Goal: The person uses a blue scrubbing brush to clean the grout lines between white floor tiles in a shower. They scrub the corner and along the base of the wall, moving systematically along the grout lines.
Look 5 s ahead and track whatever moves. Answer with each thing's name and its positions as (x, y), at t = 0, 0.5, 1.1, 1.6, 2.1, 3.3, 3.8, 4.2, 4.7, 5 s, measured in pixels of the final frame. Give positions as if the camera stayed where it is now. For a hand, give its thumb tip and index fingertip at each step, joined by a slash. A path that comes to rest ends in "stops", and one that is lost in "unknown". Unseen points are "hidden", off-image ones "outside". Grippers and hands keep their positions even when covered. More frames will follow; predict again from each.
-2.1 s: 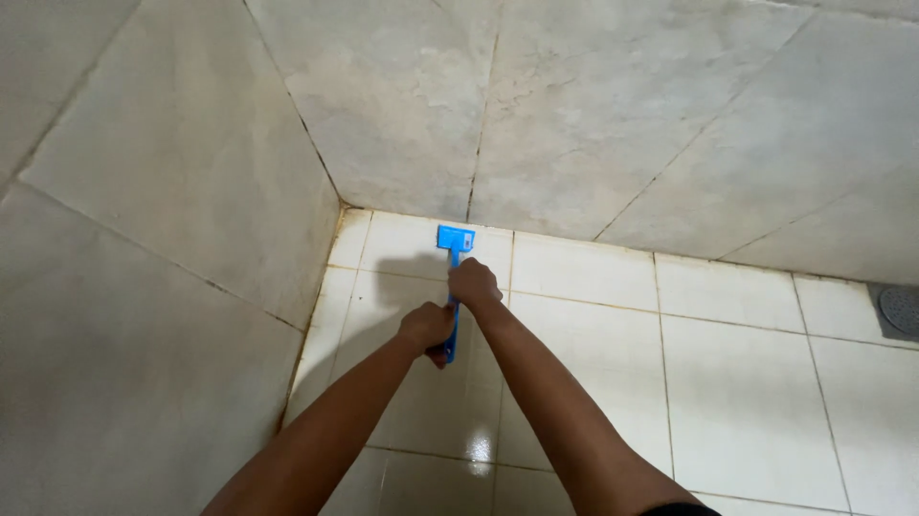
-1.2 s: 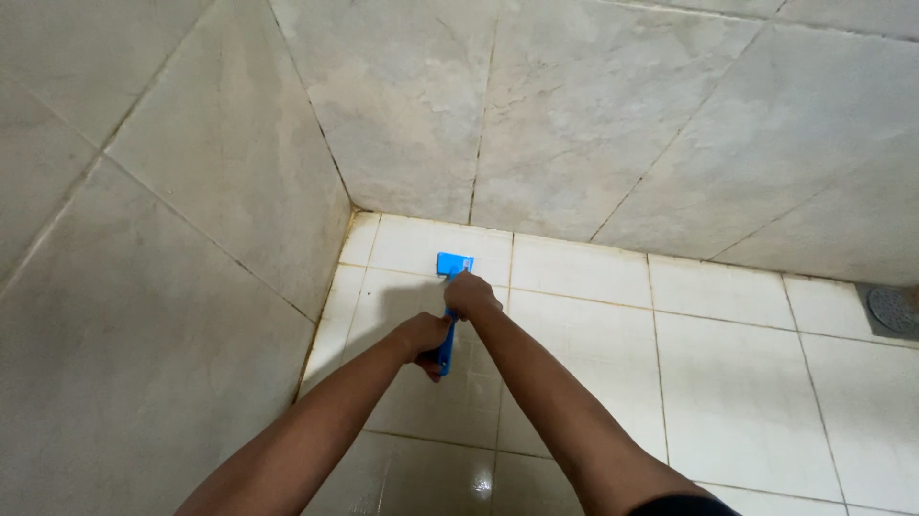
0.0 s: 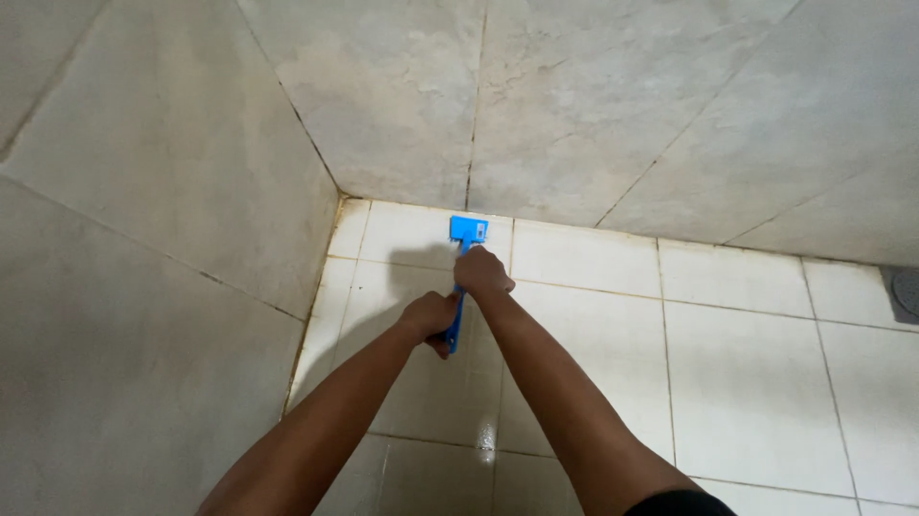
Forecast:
blue long-handled scrubbing brush: (462, 267) (459, 271) (472, 296) (487, 325) (487, 320) (485, 276) (483, 297) (483, 317) (494, 343) (500, 344)
left hand: (457, 289)/(447, 331) (456, 293)/(447, 335) (471, 325)/(464, 369) (485, 355)/(481, 404) (484, 348)/(481, 396) (484, 299)/(481, 348) (482, 325)/(477, 365) (481, 345)/(478, 393) (492, 373)/(485, 421) (498, 374)/(487, 418)
right hand: (459, 265)/(471, 262) (455, 257)/(456, 279) (468, 281)/(471, 307) (483, 308)/(484, 341) (483, 300)/(482, 334) (485, 255)/(480, 288) (484, 282)/(480, 300) (482, 295)/(479, 327) (493, 316)/(491, 353) (500, 317)/(497, 353)

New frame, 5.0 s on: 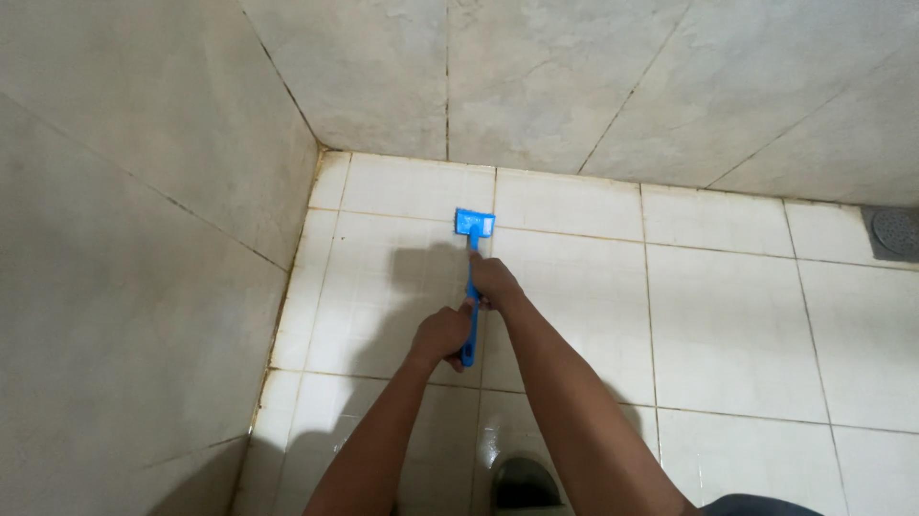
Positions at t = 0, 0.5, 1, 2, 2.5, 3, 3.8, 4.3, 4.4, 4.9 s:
blue long-handled scrubbing brush: (472, 272) (484, 263) (479, 251) (481, 228) (489, 254) (490, 275) (496, 278) (500, 280) (503, 275) (497, 259)
left hand: (469, 297)/(461, 341) (479, 288)/(475, 333) (476, 278)/(473, 319) (480, 253)/(477, 299) (488, 280)/(485, 329) (488, 301)/(486, 350) (496, 303)/(492, 353) (499, 299)/(494, 350) (498, 294)/(494, 345) (498, 283)/(494, 311)
right hand: (473, 248)/(472, 284) (481, 245)/(485, 264) (483, 251)/(484, 231) (481, 226)/(485, 207) (489, 232)/(488, 268) (491, 247)/(490, 286) (496, 266)/(486, 288) (498, 273)/(490, 291) (501, 267)/(493, 286) (498, 249)/(490, 270)

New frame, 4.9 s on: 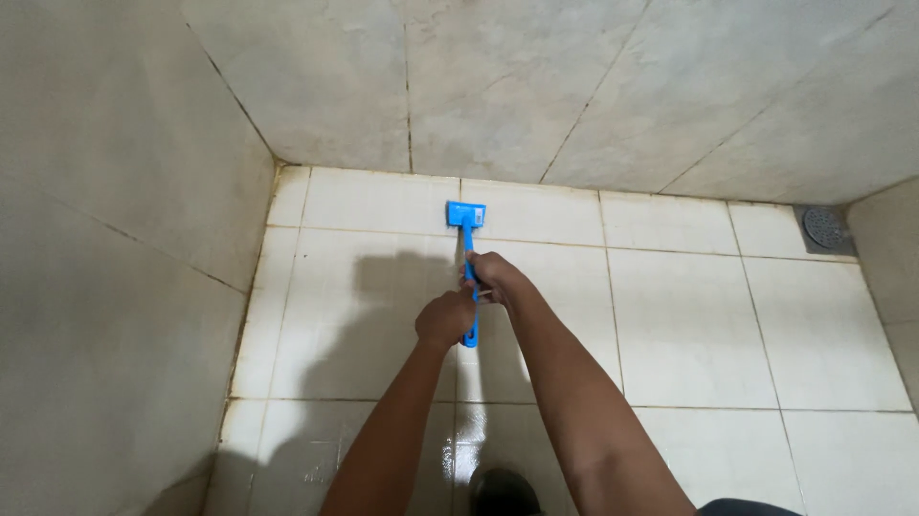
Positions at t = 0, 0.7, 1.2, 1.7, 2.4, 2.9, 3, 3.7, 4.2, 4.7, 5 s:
blue long-handled scrubbing brush: (468, 261) (479, 244) (476, 237) (487, 257) (503, 278) (502, 287) (500, 284) (504, 278) (505, 264) (504, 244) (507, 239)
left hand: (469, 285)/(466, 313) (478, 267)/(477, 302) (476, 259)/(476, 290) (486, 277)/(487, 321) (508, 302)/(509, 336) (504, 308)/(501, 350) (503, 310)/(501, 345) (503, 300)/(500, 353) (502, 287)/(498, 338) (502, 266)/(496, 304) (503, 262)/(499, 294)
right hand: (469, 251)/(461, 272) (479, 233)/(473, 258) (477, 225)/(471, 249) (487, 244)/(482, 267) (503, 268)/(500, 291) (496, 275)/(495, 299) (496, 277)/(495, 298) (499, 271)/(496, 294) (502, 256)/(496, 281) (503, 234)/(499, 257) (505, 228)/(500, 251)

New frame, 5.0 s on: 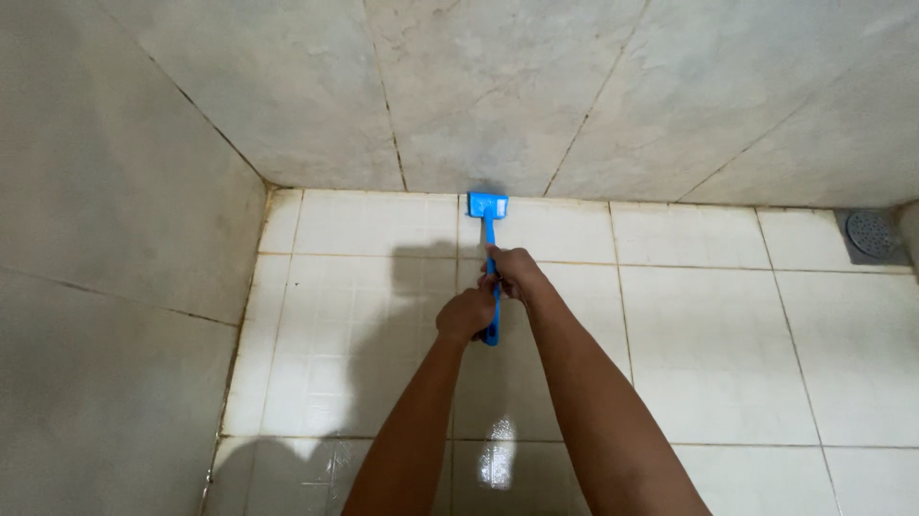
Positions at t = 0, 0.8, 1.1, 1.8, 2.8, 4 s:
blue long-handled scrubbing brush: (491, 255) (508, 300) (509, 307) (507, 284) (510, 256) (538, 306)
left hand: (486, 279)/(486, 311) (503, 323)/(502, 374) (505, 338)/(507, 334) (505, 318)/(505, 316) (508, 291)/(507, 272) (541, 327)/(543, 348)
right hand: (488, 243)/(485, 268) (507, 290)/(501, 316) (505, 298)/(501, 324) (504, 273)/(500, 298) (508, 241)/(505, 265) (534, 286)/(531, 311)

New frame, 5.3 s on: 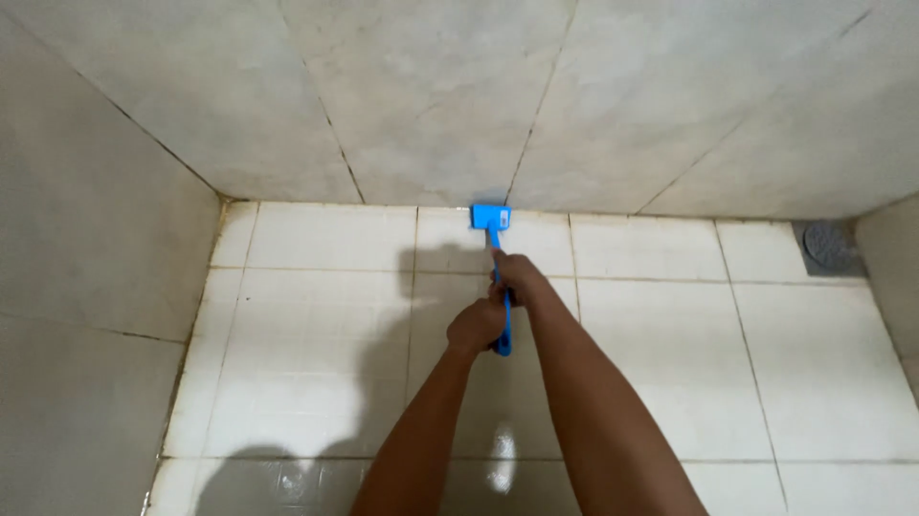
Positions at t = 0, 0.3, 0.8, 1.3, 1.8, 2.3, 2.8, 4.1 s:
blue long-handled scrubbing brush: (498, 267) (492, 255) (502, 260) (509, 249) (511, 252) (512, 260) (511, 257) (527, 285)
left hand: (499, 287)/(499, 332) (488, 283)/(489, 313) (505, 280)/(507, 296) (517, 287)/(517, 290) (512, 267)/(513, 294) (511, 274)/(508, 302) (516, 271)/(517, 304) (528, 317)/(524, 311)
right hand: (495, 247)/(493, 273) (487, 238)/(485, 266) (499, 240)/(494, 266) (510, 244)/(502, 266) (512, 241)/(500, 259) (516, 242)/(506, 261) (507, 246)/(500, 262) (524, 271)/(522, 294)

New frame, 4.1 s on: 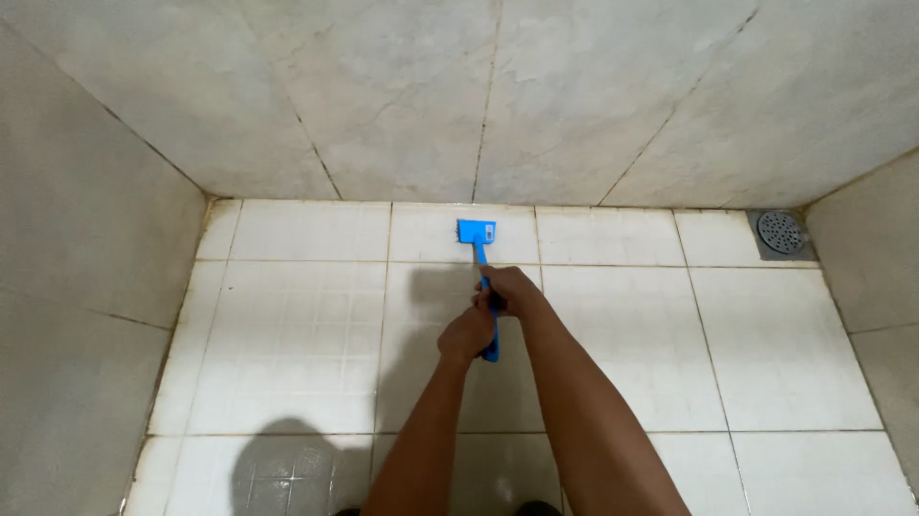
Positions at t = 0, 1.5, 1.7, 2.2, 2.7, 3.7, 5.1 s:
blue long-handled scrubbing brush: (484, 277) (489, 265) (489, 264) (491, 268) (495, 281) (511, 316) (512, 258)
left hand: (484, 306)/(482, 302) (491, 292)/(490, 291) (491, 282)/(494, 308) (493, 286)/(496, 316) (497, 301)/(501, 330) (516, 343)/(515, 351) (513, 275)/(514, 308)
right hand: (481, 264)/(479, 285) (487, 252)/(484, 276) (485, 250)/(484, 274) (487, 251)/(486, 277) (491, 266)/(491, 292) (508, 298)/(508, 329) (509, 240)/(508, 265)

